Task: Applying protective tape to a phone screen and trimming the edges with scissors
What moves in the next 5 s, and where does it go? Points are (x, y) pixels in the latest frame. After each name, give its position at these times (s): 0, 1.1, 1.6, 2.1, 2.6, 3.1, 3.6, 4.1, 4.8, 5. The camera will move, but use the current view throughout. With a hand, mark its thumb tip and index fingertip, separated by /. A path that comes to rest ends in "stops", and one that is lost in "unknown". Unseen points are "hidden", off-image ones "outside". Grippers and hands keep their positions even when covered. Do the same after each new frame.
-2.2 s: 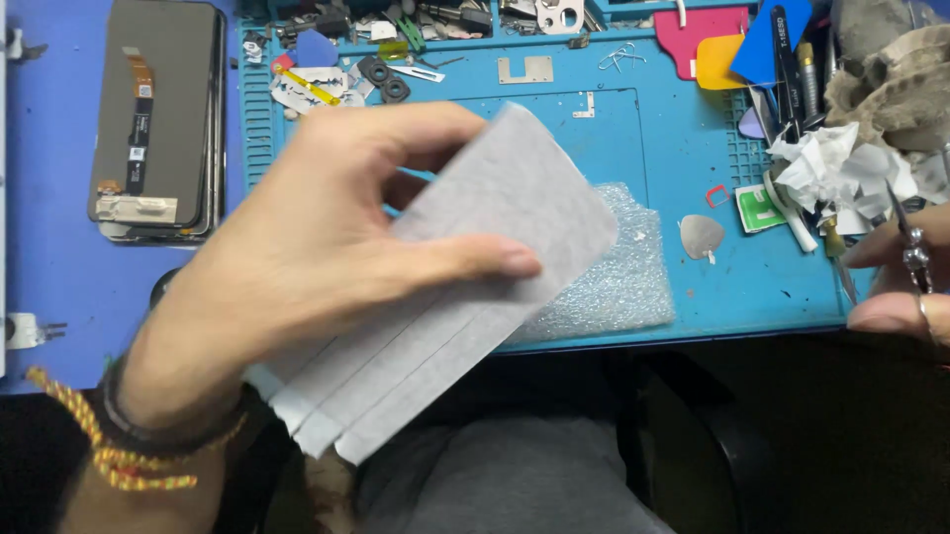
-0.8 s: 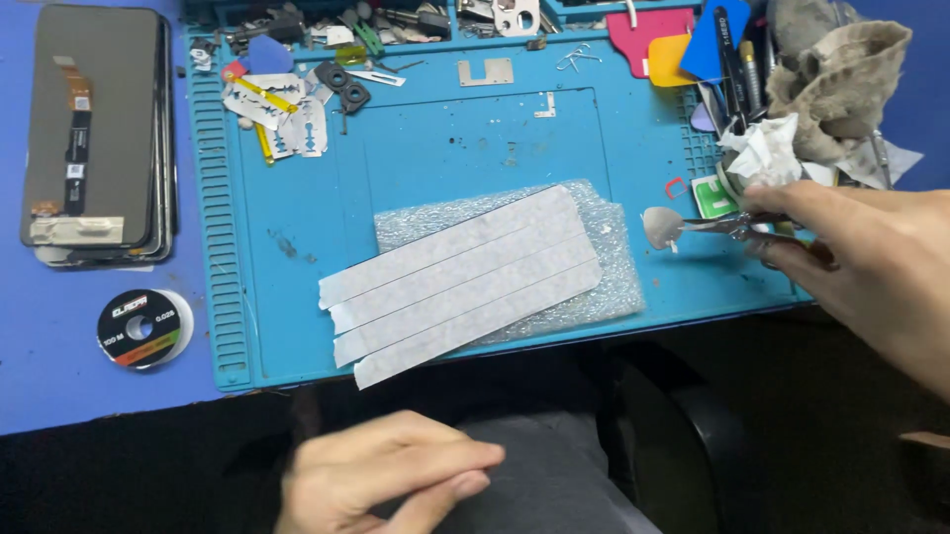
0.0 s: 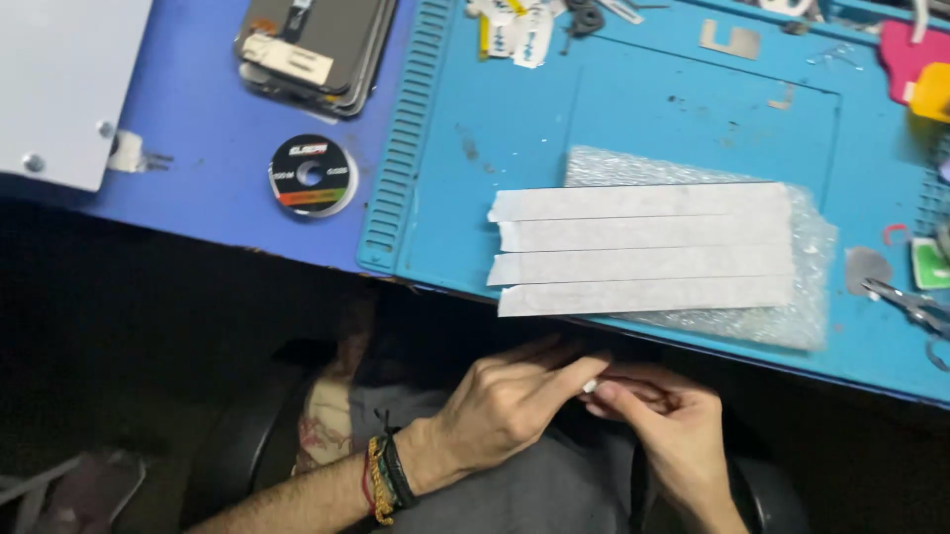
phone screen covered in white tape strips: (643, 248) (643, 248) (643, 248) (643, 248) (667, 246) (647, 257) (792, 142) (687, 139) (739, 204) (903, 336)
small metal scissors: (920, 311) (920, 311) (920, 311) (920, 311) outside (927, 344) outside outside outside outside
left hand: (568, 381)/(600, 360) (606, 429)/(568, 413) unknown

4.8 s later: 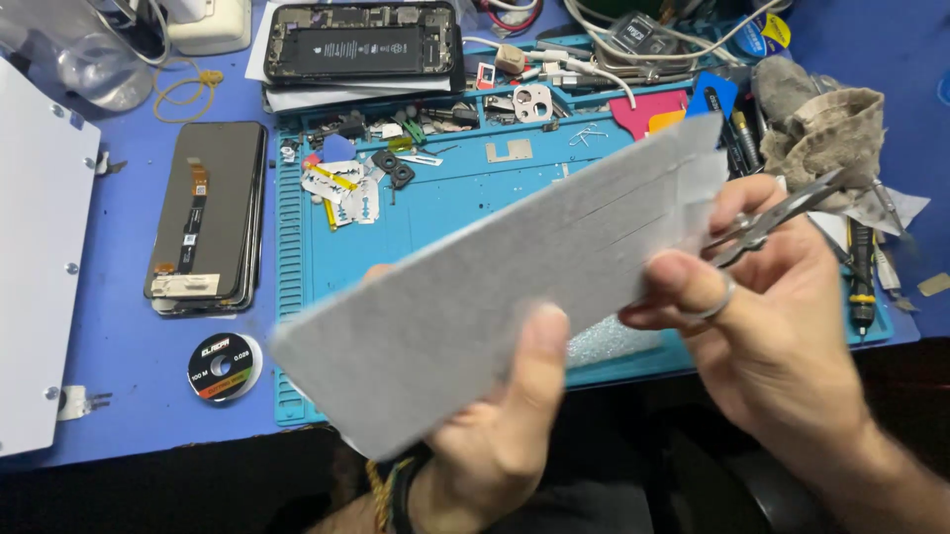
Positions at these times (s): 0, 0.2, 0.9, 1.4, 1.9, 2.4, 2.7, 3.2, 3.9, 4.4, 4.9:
phone screen covered in white tape strips: (505, 285) (627, 345) (544, 436) (561, 447) (581, 452) (587, 452) stops
small metal scissors: (764, 225) (851, 191) (738, 348) (697, 366) (688, 358) (686, 357) (691, 360) (701, 363) (716, 357) (725, 363) (725, 370)
left hand: (517, 312)/(460, 275) (553, 514)/(543, 302) (547, 375)/(595, 331) (574, 388)/(625, 360) (600, 391)/(633, 368) (607, 386)/(646, 363) (608, 389)/(642, 386) (611, 393)/(656, 357) (610, 389)/(653, 368) (611, 392)/(661, 366) (615, 396)/(662, 374)
right hand: (662, 268)/(711, 226) (748, 231)/(804, 193) (691, 391)/(679, 320) (660, 416)/(705, 384) (660, 394)/(726, 365) (663, 374)/(734, 351) (661, 387)/(736, 357) (678, 397)/(719, 356) (690, 415)/(706, 349) (693, 438)/(702, 358) (683, 447)/(715, 372)

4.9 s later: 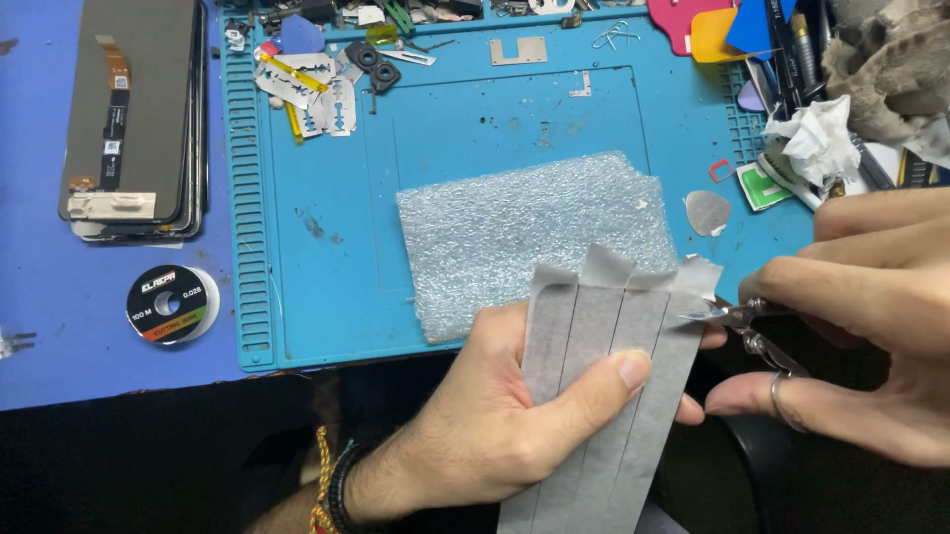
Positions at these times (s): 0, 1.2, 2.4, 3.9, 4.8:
small metal scissors: (750, 325) (772, 323) (764, 329) (752, 322) (755, 321)
left hand: (646, 362)/(698, 335) (649, 369)/(706, 329) (661, 379)/(715, 359) (663, 375)/(714, 354) (666, 373)/(716, 353)
right hand: (704, 413)/(749, 329) (744, 407)/(750, 315) (734, 427)/(751, 315) (722, 404)/(755, 332) (727, 411)/(749, 337)

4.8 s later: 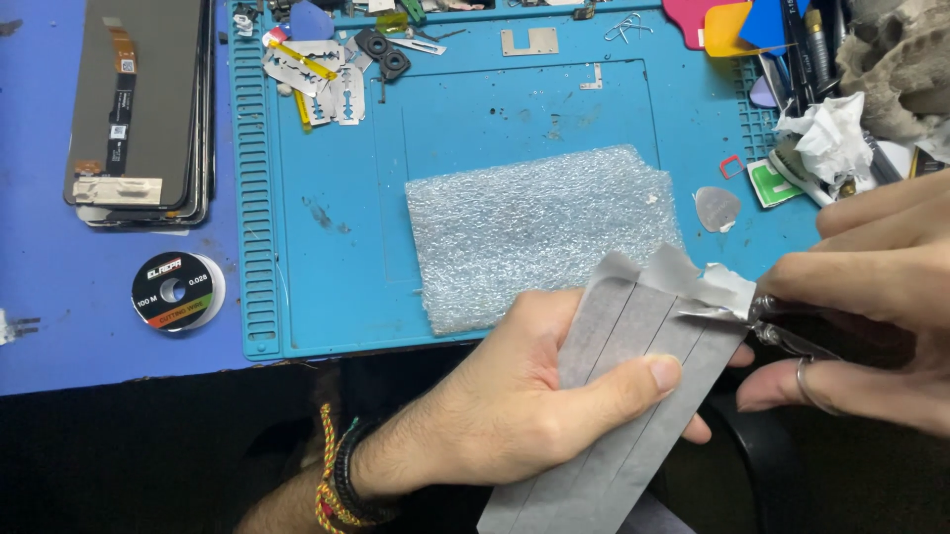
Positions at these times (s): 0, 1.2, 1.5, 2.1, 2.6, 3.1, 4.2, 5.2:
phone screen covered in white tape strips: (623, 412) (631, 420) (634, 430) (632, 429) (633, 431) (638, 436) (643, 440) (646, 437)
small metal scissors: (766, 320) (770, 335) (779, 349) (788, 355) (781, 360) (774, 347) (762, 342) (777, 355)
left hand: (680, 370)/(729, 351) (689, 376)/(720, 362) (696, 392)/(710, 392) (700, 402)/(714, 389) (702, 398)/(719, 394) (711, 411)/(736, 392) (704, 414)/(718, 417) (710, 422)/(722, 436)
right hand: (736, 410)/(759, 336) (735, 403)/(786, 342) (720, 418)/(846, 342) (737, 433)/(774, 363) (737, 440)/(777, 364) (731, 432)/(780, 358) (749, 458)/(782, 374) (771, 491)/(803, 411)

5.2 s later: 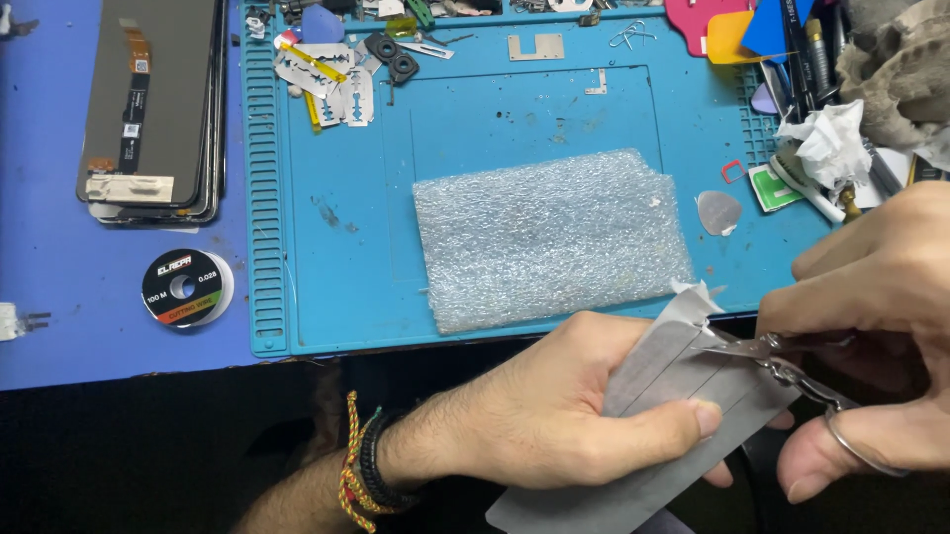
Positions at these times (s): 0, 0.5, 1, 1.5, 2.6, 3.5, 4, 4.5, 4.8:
phone screen covered in white tape strips: (650, 433) (653, 442) (648, 445) (626, 461) (624, 459) (615, 475) (606, 455) (633, 433) (646, 437)
small metal scissors: (778, 356) (763, 350) (760, 345) (778, 356) (773, 369) (791, 371) (849, 351) (799, 378) (780, 368)
left hand: (713, 419)/(725, 433) (722, 425)/(735, 438) (729, 431)/(747, 437) (711, 452)/(718, 455) (710, 452)/(705, 448) (693, 482)/(708, 480) (685, 472)/(766, 458) (707, 424)/(745, 425) (719, 423)/(716, 445)
right hand: (772, 490)/(804, 412) (749, 477)/(802, 375) (741, 461)/(816, 360) (774, 467)/(817, 389) (762, 494)/(824, 392) (792, 484)/(841, 394) (861, 447)/(860, 351) (823, 506)/(825, 405) (790, 517)/(795, 404)

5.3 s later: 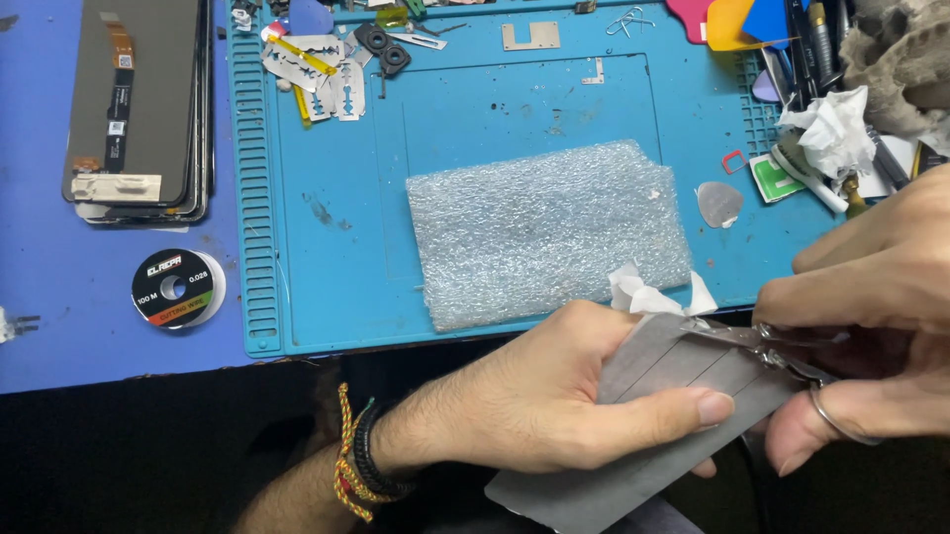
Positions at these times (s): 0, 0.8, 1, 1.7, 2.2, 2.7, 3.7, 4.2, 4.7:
phone screen covered in white tape strips: (646, 430) (645, 430) (649, 433) (649, 423) (643, 433) (643, 425) (629, 446) (612, 451) (618, 465)
small metal scissors: (772, 346) (798, 352) (780, 352) (810, 310) (788, 354) (790, 361) (792, 367) (856, 353) (777, 380)
left hand: (719, 413)/(713, 437) (718, 414)/(746, 418) (721, 419)/(716, 442) (723, 398)/(729, 409) (711, 423)/(673, 437) (717, 424)/(706, 437) (703, 454)/(675, 455) (695, 466)/(712, 469) (701, 476)/(659, 465)
right hand: (757, 460)/(828, 353) (758, 456)/(812, 369) (754, 461)/(813, 366) (774, 418)/(805, 369) (768, 405)/(798, 342) (785, 474)/(807, 376) (862, 467)/(856, 362) (919, 444)/(871, 366) (801, 530)/(839, 389)

